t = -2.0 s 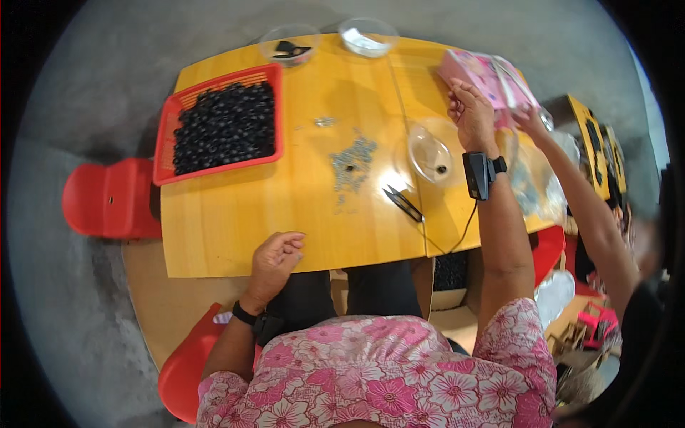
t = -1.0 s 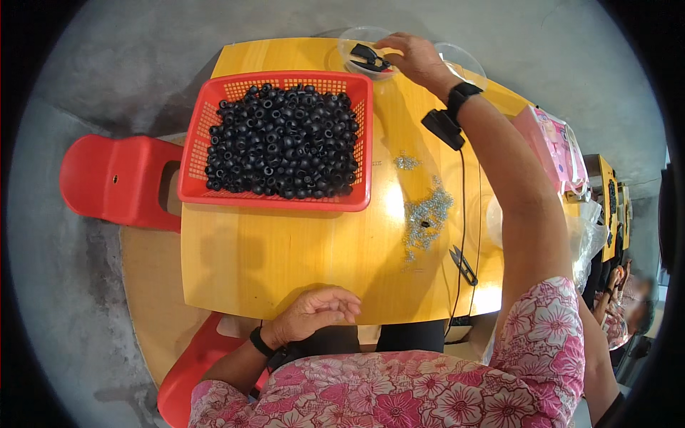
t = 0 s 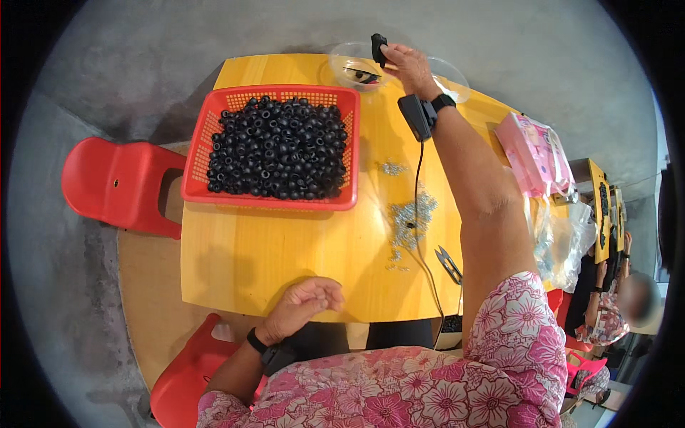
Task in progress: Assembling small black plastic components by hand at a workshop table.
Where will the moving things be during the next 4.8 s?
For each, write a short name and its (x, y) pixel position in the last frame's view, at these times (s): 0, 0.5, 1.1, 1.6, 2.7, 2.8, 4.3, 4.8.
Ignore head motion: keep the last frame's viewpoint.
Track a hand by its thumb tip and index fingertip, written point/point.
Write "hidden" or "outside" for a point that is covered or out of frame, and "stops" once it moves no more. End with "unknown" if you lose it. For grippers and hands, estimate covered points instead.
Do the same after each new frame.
black rubber finger sleeve: (379, 47) (367, 262) (393, 323) (389, 331) (380, 326) (377, 327) (389, 318) (372, 321)
black rubber finger sleeve: (379, 53) (377, 277) (344, 339) (353, 347) (341, 335) (341, 334) (368, 331) (352, 332)
left hand: (328, 304)/(337, 293) (360, 303)/(353, 252) (366, 340)/(370, 321) (379, 346)/(380, 340) (370, 333)/(373, 319) (369, 333)/(374, 317) (395, 329)/(400, 319) (377, 334)/(385, 320)
right hand: (385, 46)/(379, 50) (379, 273)/(377, 271) (394, 340)/(398, 308) (384, 343)/(389, 326) (390, 338)/(380, 335) (383, 349)/(373, 338) (376, 355)/(370, 323) (385, 367)/(370, 329)

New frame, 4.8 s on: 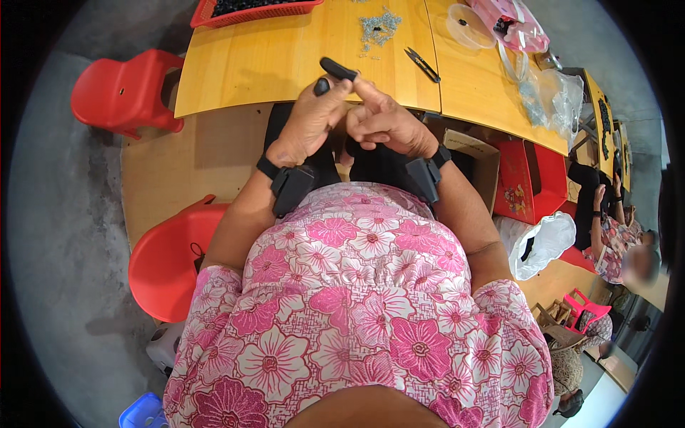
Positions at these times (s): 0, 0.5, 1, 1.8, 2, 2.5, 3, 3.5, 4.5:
black rubber finger sleeve: (338, 70) (353, 70) (355, 85) (372, 75) (370, 74) (371, 76) (368, 76) (364, 79) (357, 78)
black rubber finger sleeve: (321, 88) (333, 79) (327, 84) (318, 95) (323, 93) (324, 91) (326, 94) (331, 97) (367, 94)
left hand: (344, 82)/(355, 83) (362, 69)/(376, 75) (350, 77)/(361, 77) (288, 68)/(335, 65) (298, 72)/(332, 66) (293, 74)/(323, 74) (298, 79)/(322, 72) (301, 84)/(326, 77) (369, 114)/(369, 105)
right hand: (358, 126)/(339, 85) (382, 81)/(352, 86) (374, 88)/(348, 96) (362, 91)/(360, 78) (359, 93)/(356, 74) (352, 106)/(359, 73) (344, 109)/(355, 73) (347, 110)/(352, 75) (362, 92)/(348, 90)

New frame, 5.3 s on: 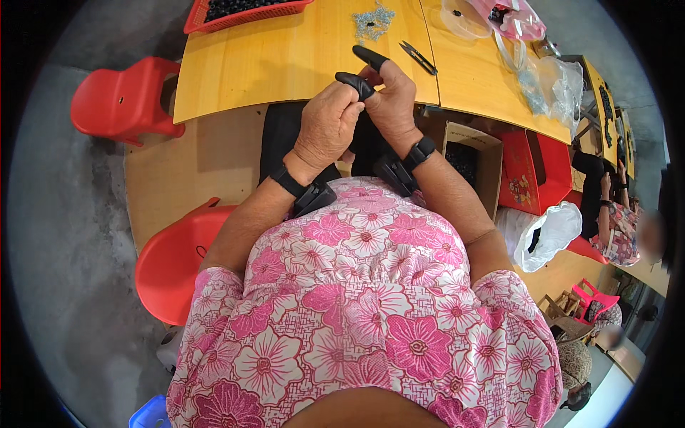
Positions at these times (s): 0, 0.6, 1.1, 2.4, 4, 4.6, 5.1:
black rubber finger sleeve: (369, 57) (344, 70) (346, 54) (379, 66) (395, 52) (380, 57) (377, 63)
black rubber finger sleeve: (355, 85) (355, 90) (354, 71) (381, 80) (390, 71) (376, 69) (374, 73)
left hand: (362, 105)/(353, 103) (359, 102)/(355, 110) (355, 87)/(354, 90) outside (339, 76)/(348, 78) (340, 81)/(348, 83) (347, 70)/(353, 71)
right hand: (353, 86)/(362, 55) (346, 83)/(334, 70) (345, 67)/(335, 55) (370, 74)/(370, 75) (380, 66)/(385, 60) (380, 69)/(380, 62) (383, 72)/(382, 65)

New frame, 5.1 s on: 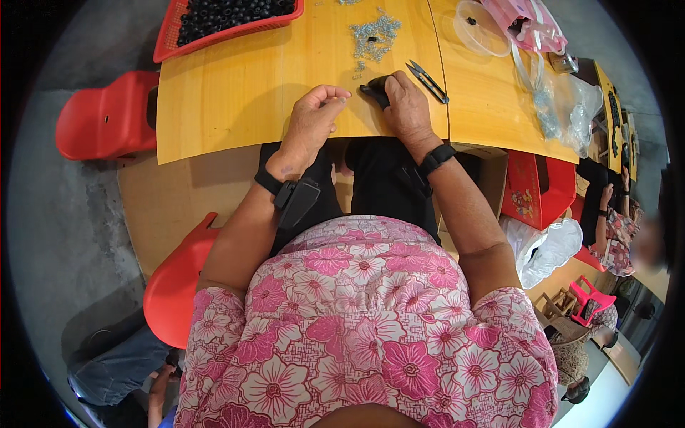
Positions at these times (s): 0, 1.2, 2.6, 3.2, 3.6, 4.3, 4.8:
black rubber finger sleeve: (378, 83) (372, 84) (331, 67) outside hidden hidden hidden
black rubber finger sleeve: (375, 95) (368, 98) (335, 73) outside hidden hidden hidden
left hand: (344, 100)/(350, 99) (349, 85)/(352, 91) (312, 65)/(315, 72) (316, 96)/(317, 89) (308, 88)/(310, 84) (284, 58)/(274, 39) (283, 65)/(284, 57)
right hand: (385, 95)/(384, 87) (374, 97)/(367, 91) (337, 74)/(332, 53) outside outside (385, 100)/(383, 95) (373, 94)/(371, 86)

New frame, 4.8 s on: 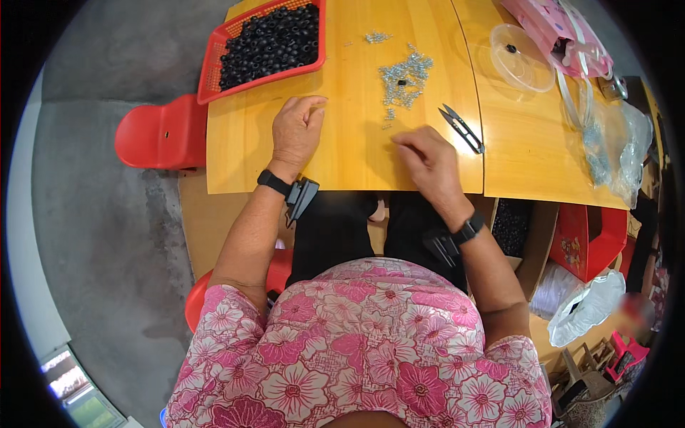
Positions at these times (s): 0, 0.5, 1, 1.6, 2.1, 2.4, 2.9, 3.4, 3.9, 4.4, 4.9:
round black plastic shell: hidden (307, 118) hidden hidden hidden hidden hidden hidden hidden (348, 197) (348, 200)
tiny metal spring: hidden hidden hidden hidden hidden hidden (350, 190) (362, 198) (361, 197) (367, 193) (361, 196)
left hand: (317, 112)/(318, 103) (318, 111)/(318, 107) (309, 112)/(310, 105) (310, 162)/(328, 160) (326, 175)/(335, 157) (321, 178)/(326, 168) (357, 198)/(361, 184) (357, 200)/(361, 190) (352, 203)/(365, 192) (334, 203)/(348, 182) (334, 200)/(344, 195)
right hand: (402, 145)/(399, 137) (336, 62)/(333, 55) (339, 63)/(342, 56) (342, 102)/(343, 93) (344, 133)/(339, 122) (344, 145)/(336, 135) (356, 189)/(348, 171) (366, 201)/(362, 191) (369, 199)/(363, 190) (372, 199)/(367, 188) (367, 197)/(361, 188)

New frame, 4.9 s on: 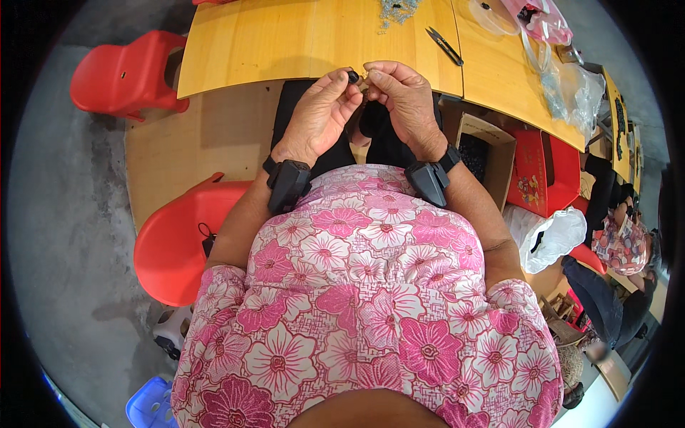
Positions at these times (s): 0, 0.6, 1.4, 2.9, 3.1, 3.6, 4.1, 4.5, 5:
round black plastic shell: (352, 77) (357, 75) (354, 82) (349, 69) (349, 68) (349, 67) (348, 65) (363, 76) (364, 90)
small black plastic plunger: (397, 5) (397, 5) (397, 5) (397, 5) (395, 6) (391, 5) outside (397, 30) (380, 72)
left hand: (338, 76)/(347, 74) (344, 73)/(353, 74) (343, 80)/(356, 78) (341, 67)/(345, 57) (342, 67)/(346, 56) (342, 65)/(346, 55) (340, 65)/(345, 54) (353, 76)/(358, 63) (352, 91)/(358, 74)
right hand: (373, 73)/(366, 68) (365, 80)/(363, 72) (353, 88)/(351, 77) (406, 14)/(398, 8) (404, 15)/(398, 8) (400, 13)/(393, 7) (409, 5)/(409, 0) (407, 37)/(400, 33) (389, 76)/(379, 62)

